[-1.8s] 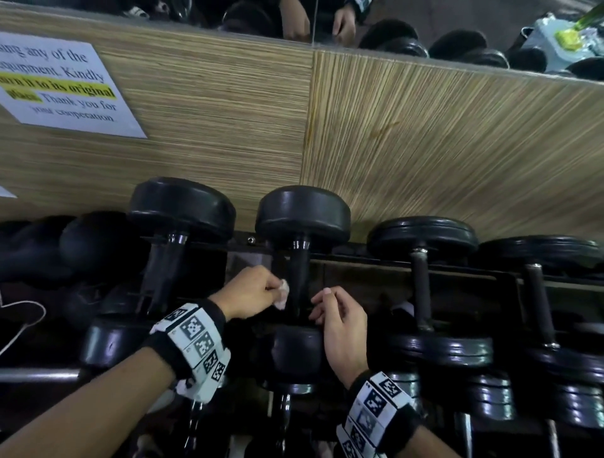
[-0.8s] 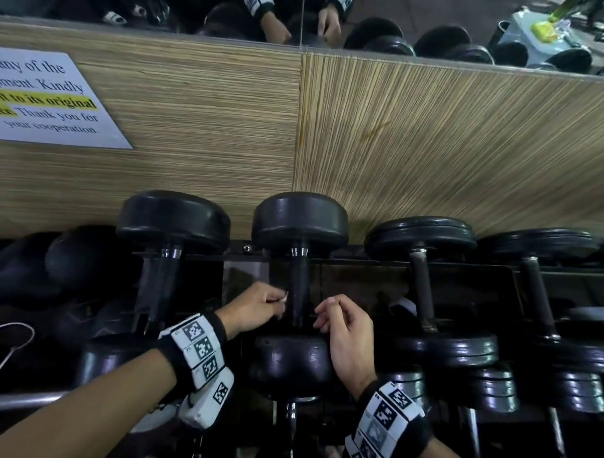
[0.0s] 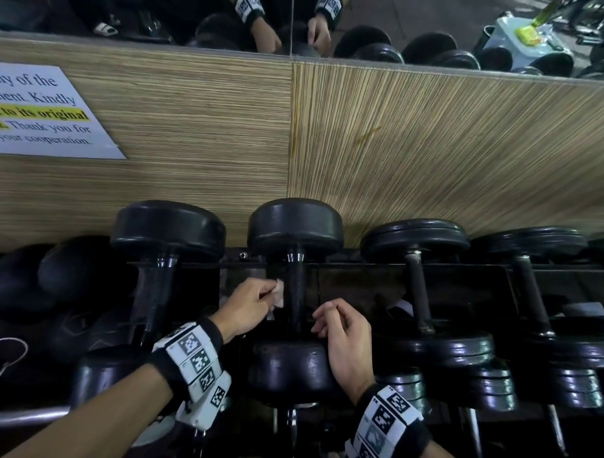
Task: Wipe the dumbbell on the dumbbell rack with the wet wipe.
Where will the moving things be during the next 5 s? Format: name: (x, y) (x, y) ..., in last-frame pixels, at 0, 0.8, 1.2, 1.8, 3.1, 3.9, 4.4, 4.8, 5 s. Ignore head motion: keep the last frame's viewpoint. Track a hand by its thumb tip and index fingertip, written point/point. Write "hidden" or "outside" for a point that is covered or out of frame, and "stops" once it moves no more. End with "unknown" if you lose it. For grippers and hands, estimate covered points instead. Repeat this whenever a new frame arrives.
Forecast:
white wet wipe: (277, 293) (276, 318) (279, 271) (279, 286) (191, 319) (167, 331) (127, 330) (126, 336) (164, 333)
left hand: (278, 296)/(276, 309) (275, 324)/(267, 332) (280, 284)/(275, 292) (284, 293)/(280, 302) (122, 319)/(117, 325) (102, 319)/(123, 322) (98, 322)/(118, 324) stops
right hand: (328, 305)/(315, 320) (328, 307)/(314, 320) (328, 306)/(315, 320) (327, 307)/(315, 321) (198, 320)/(200, 330) (167, 332)/(164, 348) (132, 334)/(128, 336) (135, 336)/(135, 336) (173, 328)/(175, 332)

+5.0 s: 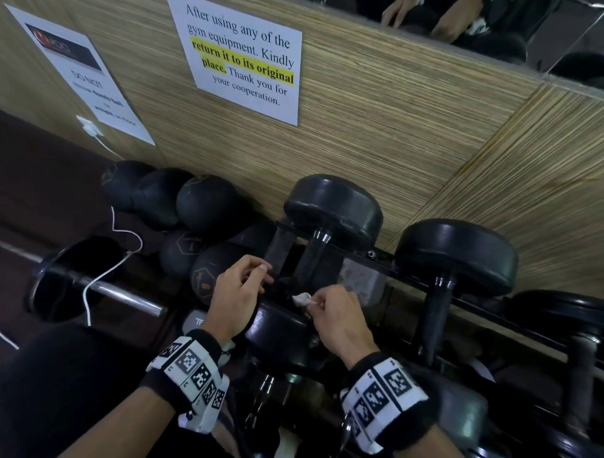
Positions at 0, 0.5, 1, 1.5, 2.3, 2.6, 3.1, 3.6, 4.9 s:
white wet wipe: (302, 299) (308, 305) (294, 288) (288, 287) (280, 286) (284, 282) (279, 289) (338, 266) (321, 238)
left hand: (261, 267)/(271, 271) (265, 267)/(275, 272) (284, 278)/(279, 281) (283, 290)/(276, 297) (280, 292)/(278, 300) (282, 292)/(285, 299) (280, 290)/(286, 293) (299, 264)/(294, 267) (291, 262)/(292, 267)
right hand: (312, 299)/(310, 302) (310, 300)/(307, 317) (312, 286)/(300, 287) (332, 290)/(306, 293) (327, 294)/(302, 298) (324, 294)/(302, 300) (311, 293)/(299, 297) (344, 271)/(340, 272) (327, 240)/(323, 230)

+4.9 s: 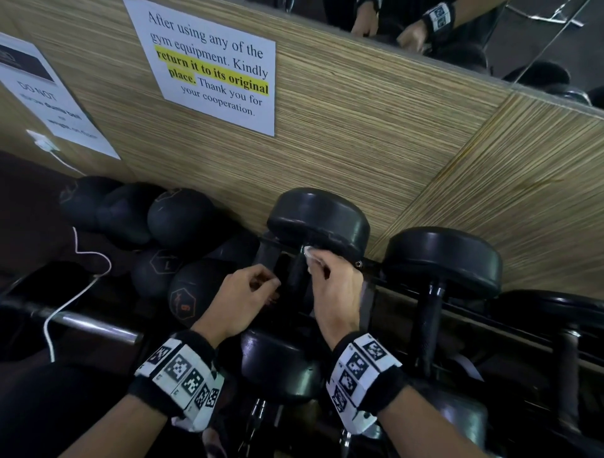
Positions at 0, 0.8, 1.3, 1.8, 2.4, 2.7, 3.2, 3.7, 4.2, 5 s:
white wet wipe: (309, 254) (308, 246) (324, 263) (323, 256) (280, 260) (278, 255) (287, 252) (295, 249) (300, 262) (308, 288)
left hand: (278, 281)/(280, 287) (278, 285)/(280, 289) (278, 283)/(279, 286) (280, 282)/(280, 287) (277, 275)/(282, 245) (273, 260)/(274, 256) (292, 255)/(303, 263) (296, 248)/(300, 254) (291, 256)/(298, 264) (305, 278)/(306, 269)
right hand: (314, 256)/(310, 246) (314, 251)/(307, 239) (324, 262)/(317, 265) (323, 255)/(314, 252) (289, 268)/(280, 253) (306, 290)/(306, 277) (315, 300)/(296, 304) (310, 302)/(291, 310) (307, 305)/(289, 313) (313, 281)/(305, 275)

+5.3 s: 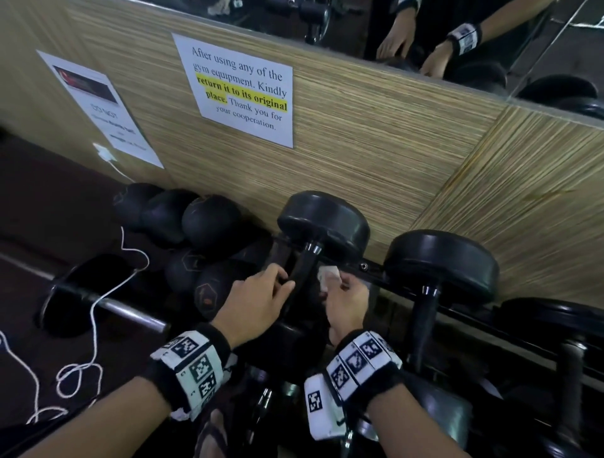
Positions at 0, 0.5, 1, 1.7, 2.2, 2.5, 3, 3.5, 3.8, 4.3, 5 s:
white wet wipe: (328, 277) (318, 278) (315, 285) (310, 296) (304, 308) (317, 267) (318, 252) (306, 254) (283, 285) (284, 276) (292, 283)
left hand: (291, 281)/(286, 277) (254, 278)/(266, 290) (255, 280)/(267, 288) (255, 282)/(268, 288) (255, 283)/(269, 288) (255, 283)/(269, 288) (255, 284)/(269, 289) (255, 285)/(268, 290) (255, 285)/(268, 290) (253, 286)/(267, 290) (289, 278)/(287, 277)
right hand: (329, 271)/(325, 274) (318, 279)/(306, 277) (317, 282)/(309, 278) (307, 305)/(296, 309) (306, 305)/(298, 316) (317, 273)/(308, 268) (320, 250)/(318, 250) (308, 257)/(303, 249) (289, 279)/(283, 277) (288, 271)/(283, 273) (302, 280)/(298, 272)

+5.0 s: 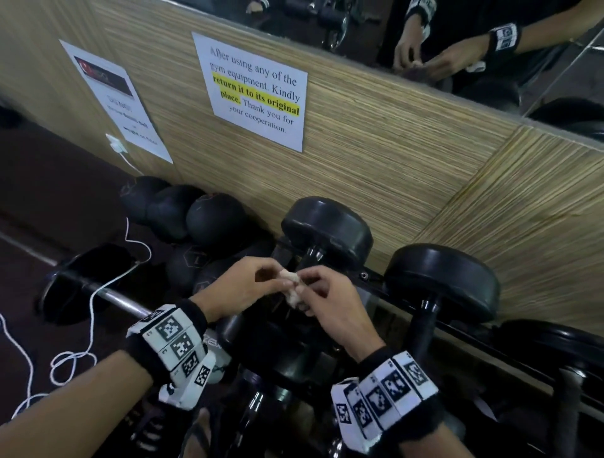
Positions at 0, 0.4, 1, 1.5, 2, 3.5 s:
white wet wipe: (292, 287) (298, 252) (298, 257) (295, 260) (300, 250) (280, 281)
left hand: (288, 282)/(287, 281) (302, 259)/(302, 258) (299, 264)/(295, 274) (299, 265)/(300, 276) (301, 254)/(304, 260) (281, 283)/(286, 288)
right hand: (301, 285)/(298, 277) (438, 245)/(436, 248) (442, 244)/(439, 248) (442, 245)/(440, 248) stops

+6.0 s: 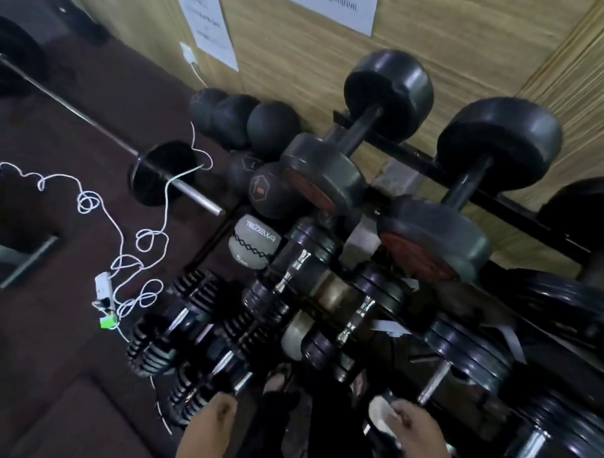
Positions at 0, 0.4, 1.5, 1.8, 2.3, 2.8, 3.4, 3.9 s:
white wet wipe: (381, 414) (307, 320) (280, 281) (280, 277) (280, 281) (280, 286) (281, 287) (275, 274)
left hand: (234, 409)/(245, 395) (258, 295)/(261, 293) (259, 279)/(265, 283) (260, 279)/(265, 283) (260, 279)/(266, 283) (260, 280)/(266, 284) (262, 280)/(267, 281) (279, 271)/(271, 276)
right hand: (376, 413)/(375, 410) (306, 323)/(306, 319) (278, 281)/(281, 283) (276, 278)/(280, 280) (291, 289)/(290, 292) (281, 284)/(280, 282) (283, 286)/(282, 286) (286, 293)/(291, 290)

